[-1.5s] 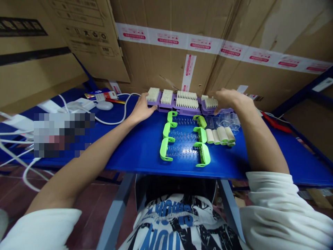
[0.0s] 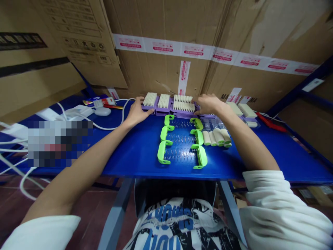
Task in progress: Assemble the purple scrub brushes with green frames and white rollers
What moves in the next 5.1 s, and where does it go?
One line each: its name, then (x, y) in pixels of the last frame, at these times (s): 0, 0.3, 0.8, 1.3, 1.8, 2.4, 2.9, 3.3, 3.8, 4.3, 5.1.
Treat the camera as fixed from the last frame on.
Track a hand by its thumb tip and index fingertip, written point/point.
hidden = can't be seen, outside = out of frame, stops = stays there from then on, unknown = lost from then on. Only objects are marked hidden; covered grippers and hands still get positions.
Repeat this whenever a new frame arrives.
purple scrub brush: (234, 110) (234, 110) (234, 110) (234, 110) (234, 110) (232, 109) (245, 97) (195, 115) (183, 114) (156, 89) (163, 99)
clear plastic cover: hidden hidden hidden hidden (237, 122) (233, 123) (228, 124) (221, 125) (213, 117) (270, 92) (217, 121)
white roller with green ends: hidden (238, 122) (238, 122) (238, 122) (238, 122) hidden hidden hidden (212, 117) (183, 83) (184, 97)
left hand: (153, 110)/(146, 99) (153, 110)/(147, 99) (152, 110)/(145, 100) (151, 111)/(145, 99) (151, 110)/(145, 99) (135, 104)/(137, 90) (141, 105)/(144, 94) (182, 130)/(173, 88) (180, 133)/(173, 103) (156, 105)/(146, 84) (162, 111)/(153, 93)
right hand: (194, 114)/(191, 103) (210, 103)/(212, 99) (229, 129)/(223, 113) (234, 133)/(226, 112) (256, 100)/(246, 107) (226, 110)/(242, 104) (242, 100)/(260, 88) (199, 130)/(194, 115) (196, 128)/(198, 93) (250, 100)/(268, 74) (209, 125)/(202, 115)

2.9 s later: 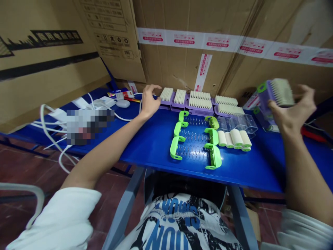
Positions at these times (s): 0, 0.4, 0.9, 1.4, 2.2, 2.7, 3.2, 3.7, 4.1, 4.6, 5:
purple scrub brush: (276, 96) (217, 111) (203, 110) (175, 83) (180, 94) (181, 96) (192, 104) (201, 114) (202, 113) (214, 116) (208, 124)
clear plastic cover: (250, 125) (244, 126) (235, 116) (314, 90) (236, 121) (236, 121) (237, 119) hidden hidden hidden hidden
green plastic frame: (262, 88) hidden hidden hidden hidden hidden hidden hidden (176, 110) (184, 119) (181, 133)
white roller with green ends: hidden hidden (232, 116) (204, 76) (203, 93) (204, 97) (217, 107) (225, 125) (226, 124) (242, 122) (236, 128)
left hand: (157, 99)/(161, 89) (198, 127)/(193, 83) (195, 130)/(191, 99) (173, 99)/(165, 78) (178, 106)/(170, 88) (178, 107)/(171, 90) (188, 118)/(182, 96) (187, 127)/(192, 96) (183, 123)/(191, 96) (186, 134)/(195, 101) (181, 153)/(196, 114)
right hand: (269, 100)/(295, 86) (217, 129)/(213, 112) (213, 126)/(220, 88) (284, 99)/(314, 68) (226, 125)/(218, 114) (226, 125)/(218, 115) (215, 127)/(228, 81) (201, 130)/(210, 99) (200, 129)/(210, 99) (214, 134)/(218, 98) (210, 142)/(209, 105)

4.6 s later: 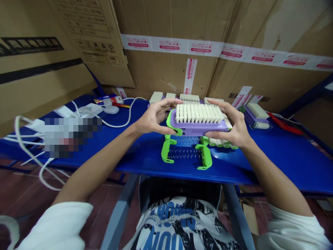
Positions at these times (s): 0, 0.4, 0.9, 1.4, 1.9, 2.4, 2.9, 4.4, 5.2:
purple scrub brush: (199, 119) (195, 127) (237, 91) (238, 91) (233, 95) (232, 95) (231, 96) (213, 105) (183, 111)
green plastic frame: (173, 123) (169, 137) (160, 113) (153, 104) (168, 116) (168, 109) (175, 119) (175, 121) (173, 125)
white roller with green ends: (227, 123) (222, 129) (261, 105) (259, 106) (254, 107) (253, 107) (253, 107) (237, 114) (213, 119)
left hand: (175, 137)/(183, 105) (170, 158)/(185, 117) (170, 124)/(168, 103) (166, 105)/(156, 104) (171, 122)/(173, 116) (171, 122)/(167, 113) (179, 131)/(176, 112) (181, 130)/(177, 109) (177, 118)/(179, 106)
right hand: (202, 135)/(204, 101) (199, 144)/(196, 108) (233, 108)/(250, 84) (232, 106)/(251, 87) (228, 108)/(245, 89) unknown

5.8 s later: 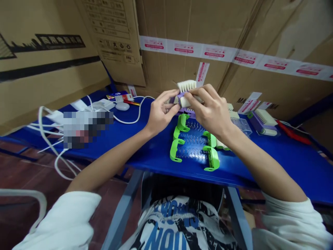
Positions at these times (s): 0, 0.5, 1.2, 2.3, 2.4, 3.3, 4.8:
purple scrub brush: (186, 90) (185, 94) (181, 89) (196, 97) (201, 101) (187, 102) (243, 112)
white roller with green ends: (185, 101) (181, 108) (229, 74) hidden hidden hidden hidden
left hand: (181, 109)/(182, 92) (182, 109)/(178, 102) (179, 100)/(168, 96) (177, 105)/(176, 101) (180, 113)/(177, 104) (186, 109)/(183, 97) (163, 106)/(158, 100)
right hand: (193, 100)/(183, 95) (189, 106)/(177, 103) (223, 74)/(226, 56) (222, 124)/(221, 103) (215, 115)/(207, 96) (196, 91)/(185, 89) (233, 114)/(244, 115)

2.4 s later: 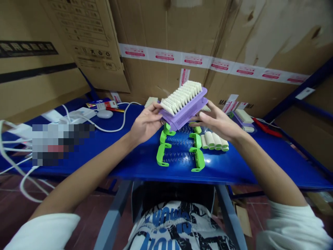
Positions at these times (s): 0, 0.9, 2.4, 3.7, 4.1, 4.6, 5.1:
purple scrub brush: (183, 105) (170, 106) (226, 112) stops
purple scrub brush: (243, 118) (243, 118) hidden (244, 89) (178, 120) (149, 89) (154, 97)
clear plastic cover: (249, 129) (249, 129) hidden (253, 112) (208, 122) (251, 102) (229, 113)
green plastic frame: (232, 115) (232, 115) hidden (224, 83) (185, 92) (134, 104) (139, 106)
white roller with green ends: (249, 129) (249, 129) hidden hidden (207, 123) (174, 81) (178, 91)
left hand: (163, 117)/(161, 108) (169, 113)/(167, 101) (150, 111)/(145, 105) (165, 115)/(158, 90) (176, 137)/(172, 101) (149, 104)/(140, 95) (155, 107)/(148, 97)
right hand: (195, 118)/(189, 100) (174, 96)/(167, 94) (217, 114)/(227, 114) (237, 109)/(252, 85) (192, 135)/(198, 106) (239, 102)/(250, 89) (221, 111)/(226, 110)

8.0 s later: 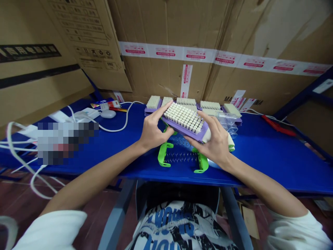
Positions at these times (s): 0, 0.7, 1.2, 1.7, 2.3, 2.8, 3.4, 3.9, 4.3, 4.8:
purple scrub brush: (185, 121) (189, 132) (236, 92) (229, 96) (220, 100) (212, 106) (189, 68) (182, 83) (180, 83) (176, 83)
green plastic frame: (168, 128) (159, 137) (158, 115) (165, 141) (166, 142) (166, 147) stops
white roller with green ends: (207, 135) (215, 137) (258, 113) (251, 113) (242, 114) (236, 117) (209, 108) (187, 100) (184, 103) (186, 100)
left hand: (171, 128)/(175, 103) (159, 164)/(180, 115) (163, 130)/(163, 95) (173, 159)/(181, 129) (172, 163)/(183, 131) (173, 160)/(184, 115) (198, 95)/(192, 63) (179, 102)/(180, 85) (177, 106)/(177, 87) (165, 86)/(167, 89)
right hand: (186, 135)/(195, 110) (192, 152)/(195, 115) (236, 110)/(251, 85) (227, 111)/(243, 89) (218, 116)/(233, 93) (210, 122)/(223, 96) unknown

